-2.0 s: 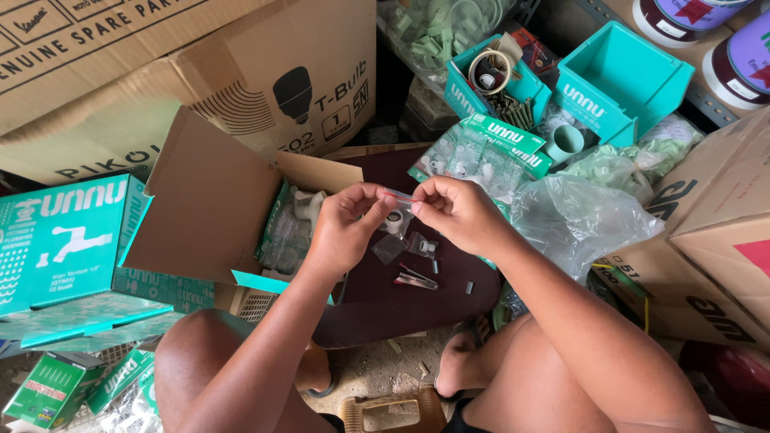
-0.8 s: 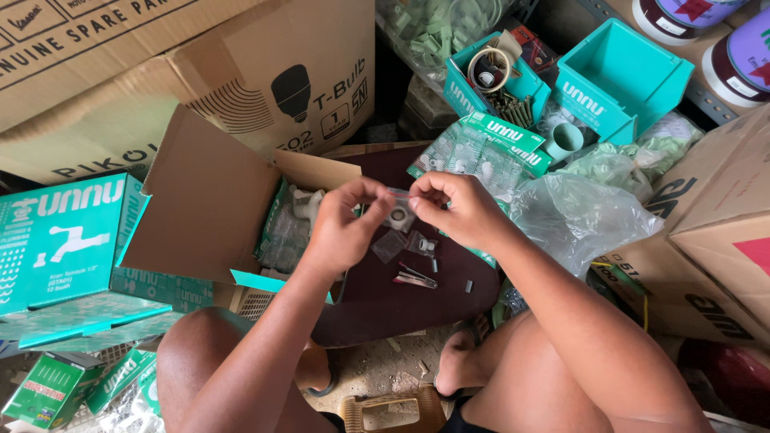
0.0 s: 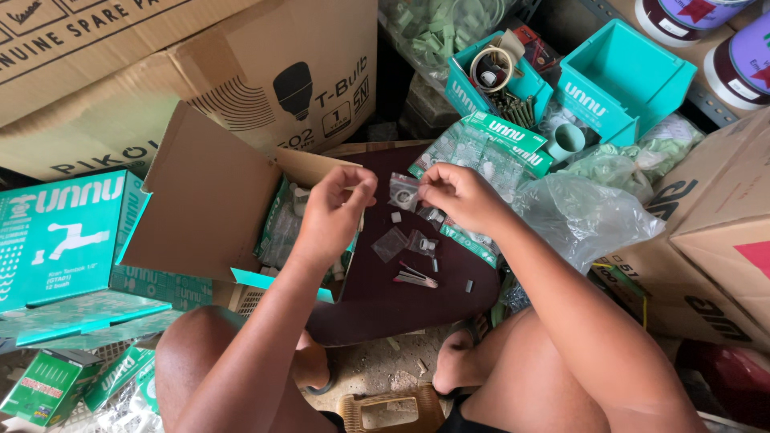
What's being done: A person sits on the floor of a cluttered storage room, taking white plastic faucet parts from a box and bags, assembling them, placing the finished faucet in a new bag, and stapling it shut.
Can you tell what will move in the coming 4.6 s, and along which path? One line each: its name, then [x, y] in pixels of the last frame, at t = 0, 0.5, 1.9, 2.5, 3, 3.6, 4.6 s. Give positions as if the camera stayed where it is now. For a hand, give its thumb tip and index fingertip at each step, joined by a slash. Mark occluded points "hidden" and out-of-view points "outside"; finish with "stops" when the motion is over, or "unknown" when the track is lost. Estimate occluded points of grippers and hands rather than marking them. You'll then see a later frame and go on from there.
small clear zip bag with white fitting: [404, 192] [383, 181] stops
small clear zip bag: [390, 244] [390, 244] [383, 197] [381, 195] [382, 200] [379, 209] [388, 216]
left hand: [371, 183]/[374, 179] [362, 178]/[366, 179] [391, 200]/[386, 207] [386, 201]/[384, 187] [383, 208]/[379, 202] [385, 201]/[377, 200] [393, 202]/[394, 190]
right hand: [424, 194]/[420, 195] [401, 200]/[403, 201] [402, 192]/[397, 179] [407, 206]/[404, 204] [404, 202]/[399, 195] [398, 195]/[398, 194] [409, 195]/[407, 174]

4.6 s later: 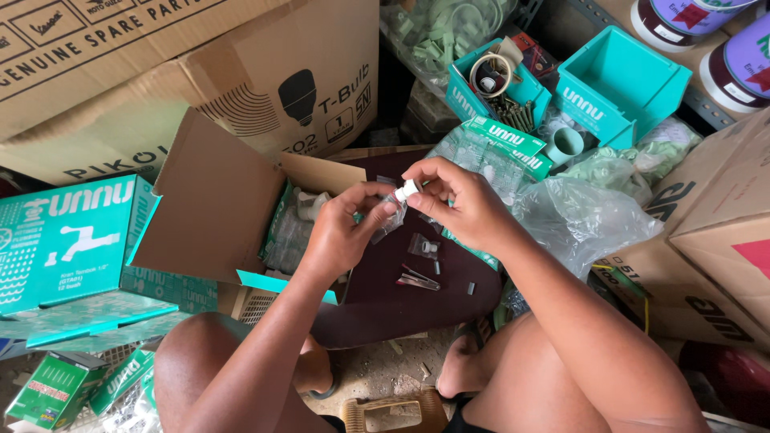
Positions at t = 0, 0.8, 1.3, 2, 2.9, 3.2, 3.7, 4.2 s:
small white plastic connector: [407, 190] [406, 195] [397, 211] hidden [399, 212] [398, 221] [405, 228] [392, 217]
left hand: [395, 202]/[395, 190] [386, 189]/[392, 203] [387, 186]/[400, 218] [402, 202]/[414, 219] [397, 196]/[397, 198] [391, 198]/[392, 203] [398, 204]/[400, 206] [382, 194]/[385, 198]
right hand: [410, 196]/[408, 175] [410, 206]/[414, 181] [400, 216]/[397, 202] [406, 216]/[409, 215] [416, 207]/[410, 177] [415, 207]/[409, 183] [412, 207]/[410, 210] [410, 197]/[408, 200]

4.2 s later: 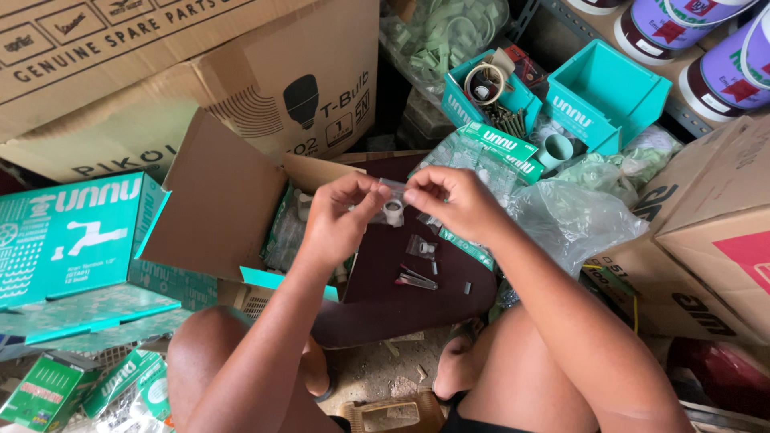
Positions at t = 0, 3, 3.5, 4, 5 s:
small clear zip bag: [392, 203] [408, 212] [407, 214] [416, 216] [422, 185]
small white plastic connector: [393, 212] [407, 220] [405, 221] [412, 222] [422, 192]
left hand: [385, 189]/[388, 193] [399, 202]/[402, 199] [397, 203]/[400, 200] [405, 208]/[411, 209] [380, 171]/[381, 166]

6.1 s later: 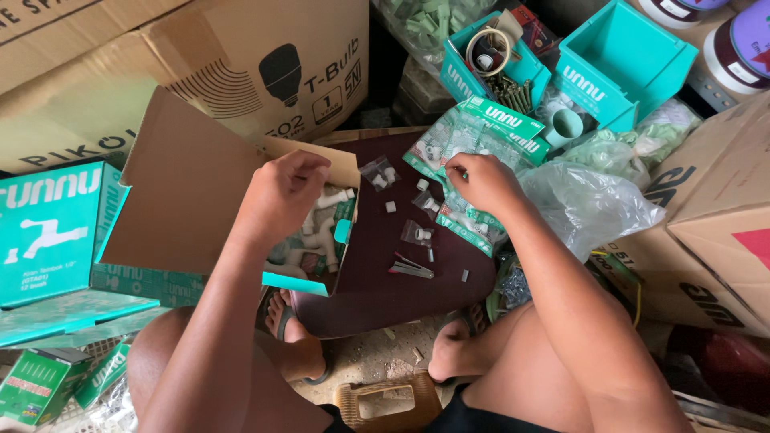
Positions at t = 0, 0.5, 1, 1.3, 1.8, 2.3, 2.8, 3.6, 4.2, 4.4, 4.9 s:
white faucet nozzle cap: [391, 207] [391, 207] [391, 207] [391, 207] [391, 207] [391, 207] [391, 207] [386, 209] [372, 200] [376, 190] [386, 175]
white plastic faucet: hidden hidden hidden hidden hidden hidden hidden [314, 194] [350, 194] [356, 192] [350, 180]
left hand: [320, 174]/[327, 166] [316, 192]/[316, 188] [320, 193]/[323, 186] [323, 183]/[328, 178] [307, 184]/[307, 176] [322, 202]/[310, 188] [323, 206]/[308, 180] [316, 200]/[309, 193] [349, 175]/[337, 163] [356, 174]/[343, 161] [357, 170]/[354, 162]
right hand: [450, 173]/[447, 171] [444, 178]/[442, 175] [451, 178]/[449, 177] [480, 157]/[476, 153] [455, 173]/[453, 171] [445, 190]/[443, 191] [409, 216]/[401, 202] [392, 215]/[383, 202] [363, 211]/[367, 192] [368, 200]/[373, 181] [379, 183]/[385, 166]

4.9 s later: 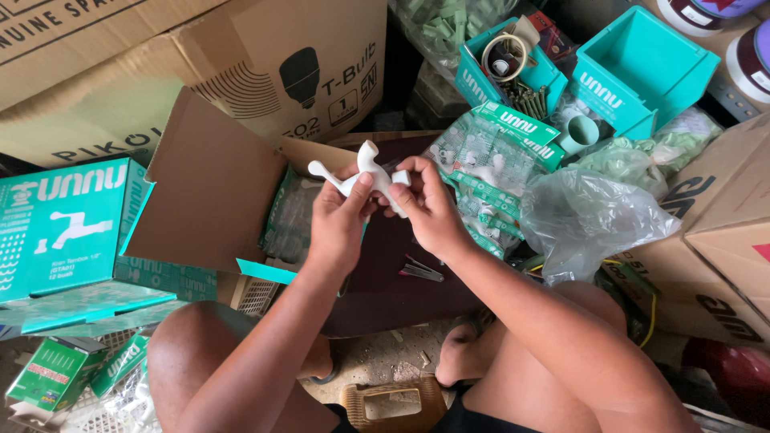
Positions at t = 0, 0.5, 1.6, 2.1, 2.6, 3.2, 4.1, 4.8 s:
white faucet nozzle cap: [401, 178] [417, 178] [422, 202] [416, 188] [421, 202] [419, 192] [438, 222] [409, 248]
white plastic faucet: [365, 182] [374, 200] [378, 201] [380, 209] [378, 202] [383, 211] [413, 236] [388, 257]
left hand: [372, 172]/[369, 164] [380, 196]/[373, 187] [390, 216]/[385, 199] [388, 205]/[380, 199] [392, 216]/[386, 198] [393, 211]/[384, 203] [368, 177]/[355, 166] [345, 188]/[343, 178]
right hand: [393, 186]/[399, 169] [416, 191]/[415, 164] [423, 187]/[414, 219] [420, 201]/[422, 174] [424, 180]/[418, 228] [418, 203]/[420, 180] [437, 219]/[442, 217] [426, 203]/[428, 195]

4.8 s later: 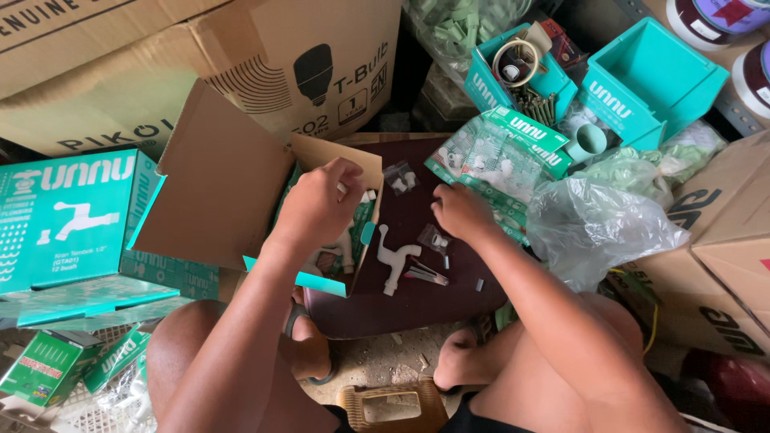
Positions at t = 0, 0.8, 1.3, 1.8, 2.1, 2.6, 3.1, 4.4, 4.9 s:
white faucet nozzle cap: hidden hidden [442, 178] [433, 182] [426, 181] [429, 193] [428, 209] hidden hidden
white plastic faucet: hidden [358, 197] [355, 202] [354, 193] [338, 159] [347, 158] [380, 182] [391, 184] [393, 182]
left hand: [360, 186]/[357, 175] [348, 208]/[352, 193] [347, 222]/[341, 205] [353, 209]/[343, 188] [349, 168]/[351, 172] [364, 155]/[336, 188] [396, 174]/[379, 203] [413, 186]/[379, 206] [411, 174]/[382, 199]
right hand: [435, 204]/[437, 196] [423, 206]/[417, 200] [440, 183]/[442, 175] [433, 190]/[432, 170] [426, 191]/[427, 171] [437, 202]/[425, 182] [418, 219]/[412, 196] [422, 213]/[420, 207] [437, 188]/[434, 220]

